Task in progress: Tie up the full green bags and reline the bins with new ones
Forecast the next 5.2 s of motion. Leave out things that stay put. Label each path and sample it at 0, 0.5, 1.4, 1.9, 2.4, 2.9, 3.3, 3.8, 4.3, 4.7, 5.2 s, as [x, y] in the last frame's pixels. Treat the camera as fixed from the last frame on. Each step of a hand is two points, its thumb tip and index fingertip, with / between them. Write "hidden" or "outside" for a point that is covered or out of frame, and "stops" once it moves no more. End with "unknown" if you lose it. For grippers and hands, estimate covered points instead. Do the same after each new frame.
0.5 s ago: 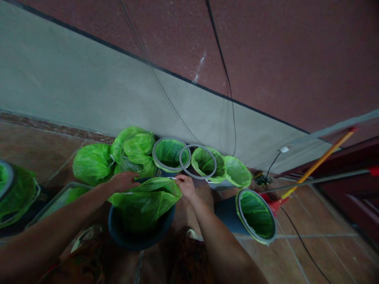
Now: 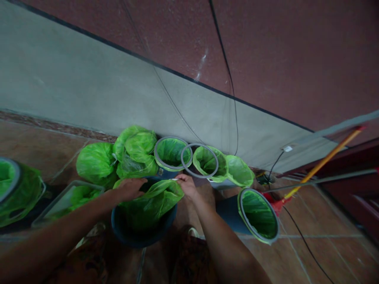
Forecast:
filled green drawstring bag: [148, 204] [147, 207] [148, 198] [153, 197] [149, 211] [150, 211] [154, 210] [155, 209] [156, 215] [153, 212] [149, 213]
left hand: [143, 194]/[147, 184] [138, 205]/[138, 205] [139, 214]/[149, 204] [145, 192]/[147, 195] unknown
right hand: [176, 182]/[175, 181] [178, 183]/[176, 182] [174, 179]/[172, 179] [177, 170]/[175, 171] [168, 167]/[168, 168] [160, 176]/[161, 178] [169, 170]/[166, 169] [181, 168]/[179, 159] [169, 169]/[165, 167] [168, 177]/[167, 170] [169, 196]/[167, 202]

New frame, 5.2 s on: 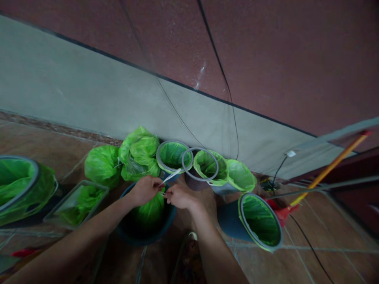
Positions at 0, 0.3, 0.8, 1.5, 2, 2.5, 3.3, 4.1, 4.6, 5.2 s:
filled green drawstring bag: [149, 211] [149, 211] [149, 213] [150, 208] [152, 204] [149, 207] [150, 211] [150, 210] stops
left hand: [161, 189]/[162, 192] [159, 186]/[166, 185] [160, 180]/[165, 180] [154, 183]/[152, 189] [159, 171]/[161, 173] [160, 174]/[160, 179] [167, 183]/[165, 193] [162, 186]/[168, 187] [156, 176]/[164, 169] [163, 176]/[163, 177]
right hand: [169, 197]/[166, 202] [166, 188]/[158, 189] [160, 185]/[159, 185] [176, 186]/[174, 188] [174, 171]/[177, 176] [168, 177]/[171, 182] [168, 177]/[163, 179] [166, 186]/[163, 188] [160, 182]/[155, 183] [165, 174]/[162, 179]

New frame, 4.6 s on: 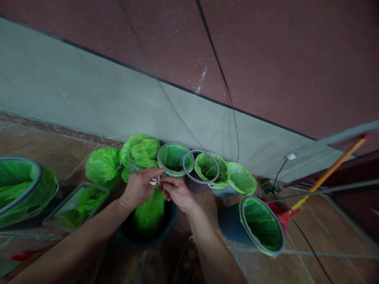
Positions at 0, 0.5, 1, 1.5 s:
left hand: [158, 178]/[167, 172] [165, 179]/[165, 179] [159, 185]/[160, 190] [153, 207]/[156, 189]
right hand: [162, 185]/[157, 185] [167, 177]/[164, 181] [169, 184]/[166, 185] [166, 187]/[164, 190]

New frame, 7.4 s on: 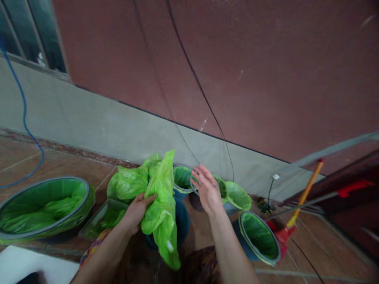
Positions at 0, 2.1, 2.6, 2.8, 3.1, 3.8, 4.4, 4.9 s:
empty green bin liner: [162, 207] [245, 219] [194, 226] [186, 233] [188, 250] [194, 270] outside [186, 265]
right hand: [198, 176]/[198, 167] outside [238, 271]/[234, 246] [217, 283]/[219, 247] [195, 250]/[200, 223] [218, 231]/[208, 241] [212, 256]/[201, 268] [237, 233]/[230, 213]

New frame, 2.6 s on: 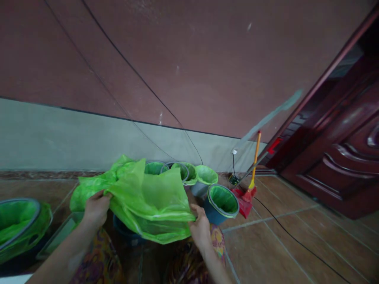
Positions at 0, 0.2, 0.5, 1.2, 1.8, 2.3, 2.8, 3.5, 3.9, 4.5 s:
empty green bin liner: [151, 202] [147, 211] [137, 216] [137, 225] [133, 231] [125, 221] [124, 222] [155, 204] [151, 198] [165, 195]
right hand: [192, 224]/[189, 208] [176, 239]/[177, 213] [144, 215]/[150, 195] [160, 194]/[156, 206] [146, 208]/[141, 221] [175, 191]/[175, 182] [186, 191]/[184, 190] [220, 188]/[219, 188] [226, 187]/[225, 184] [239, 182]/[238, 176]

